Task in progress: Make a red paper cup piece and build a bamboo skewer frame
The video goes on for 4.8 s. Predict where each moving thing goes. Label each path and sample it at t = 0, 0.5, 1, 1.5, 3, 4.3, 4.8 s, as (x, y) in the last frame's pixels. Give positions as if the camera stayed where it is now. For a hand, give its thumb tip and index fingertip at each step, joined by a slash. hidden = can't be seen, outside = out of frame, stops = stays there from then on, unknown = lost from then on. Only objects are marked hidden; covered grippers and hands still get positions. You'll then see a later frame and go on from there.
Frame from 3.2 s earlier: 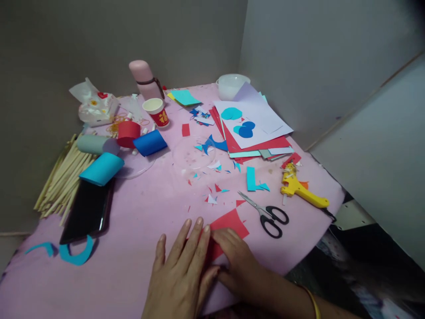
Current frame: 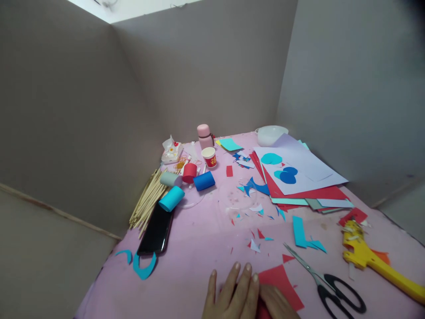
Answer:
red paper cup with attached red paper strip: (271, 282) (271, 282) (271, 282) (250, 304) (252, 291) (253, 284) (253, 284)
left hand: (246, 300)/(256, 280) (246, 297)/(256, 280) (247, 307)/(256, 287) outside/(219, 274) (215, 286)/(215, 264) outside/(258, 277) unknown

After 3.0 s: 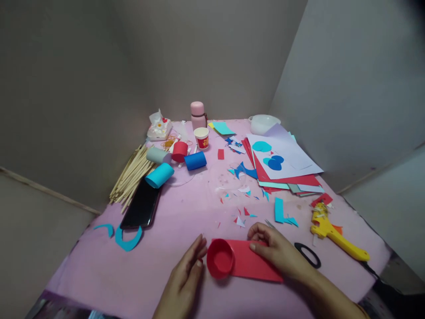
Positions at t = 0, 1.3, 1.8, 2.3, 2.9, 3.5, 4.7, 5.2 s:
clear plastic disc with four colored paper cups: (175, 164) (175, 164) (175, 164) (175, 164) (171, 163) (205, 181) (221, 191) (220, 190)
left hand: (200, 255)/(200, 238) (239, 280)/(243, 244) unknown
right hand: (251, 245)/(250, 243) (262, 246)/(256, 239) unknown

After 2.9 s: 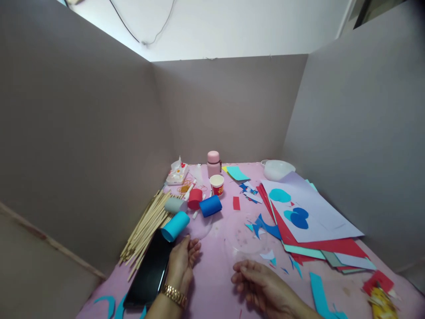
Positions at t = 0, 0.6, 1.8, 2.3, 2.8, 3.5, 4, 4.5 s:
clear plastic disc with four colored paper cups: (191, 214) (228, 243) (245, 255) (244, 254) (246, 257) (249, 253) (247, 255) (237, 235)
left hand: (191, 233)/(193, 234) (222, 276)/(222, 280) (231, 269)/(233, 247) (226, 273)/(232, 244) (226, 273)/(238, 247) (220, 260)/(215, 231) (207, 262)/(201, 251) unknown
right hand: (238, 266)/(237, 270) (246, 267)/(245, 275) (270, 256)/(265, 249) (272, 256)/(268, 255) (245, 241)/(243, 239) (277, 245)/(271, 237) (271, 264)/(275, 265) (258, 249)/(257, 252)

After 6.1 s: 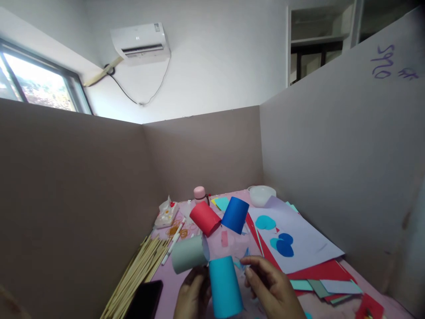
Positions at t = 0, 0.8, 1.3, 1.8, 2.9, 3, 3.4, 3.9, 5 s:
clear plastic disc with four colored paper cups: (218, 246) (233, 245) (228, 253) (226, 256) (230, 253) (228, 254) (224, 260) (223, 268) (224, 271)
right hand: (246, 267)/(238, 264) (258, 247)/(251, 257) (252, 252)/(246, 264) (251, 253)/(248, 270) (257, 250)/(252, 264) (256, 251)/(254, 269) (255, 253)/(252, 271) (250, 258)/(250, 275) (250, 260)/(251, 276)

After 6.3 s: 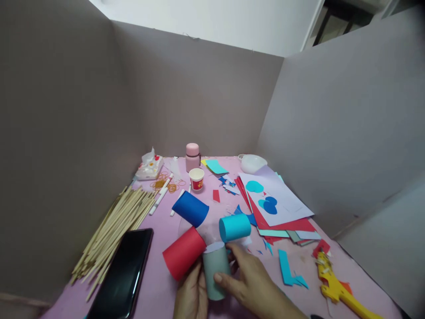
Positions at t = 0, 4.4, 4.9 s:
right hand: (215, 277)/(218, 254) (227, 268)/(222, 260) (244, 249)/(247, 255)

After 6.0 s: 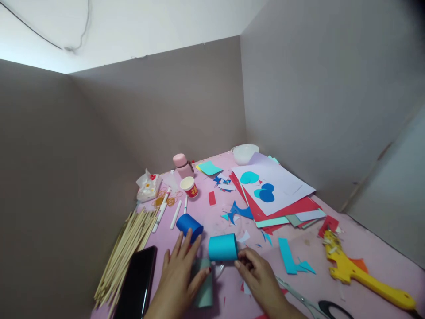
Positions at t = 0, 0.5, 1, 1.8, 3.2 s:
left hand: (199, 264)/(200, 238) (193, 267)/(195, 241) outside outside outside
right hand: (236, 261)/(236, 265) (240, 253)/(239, 247) outside outside/(253, 318) outside/(275, 305)

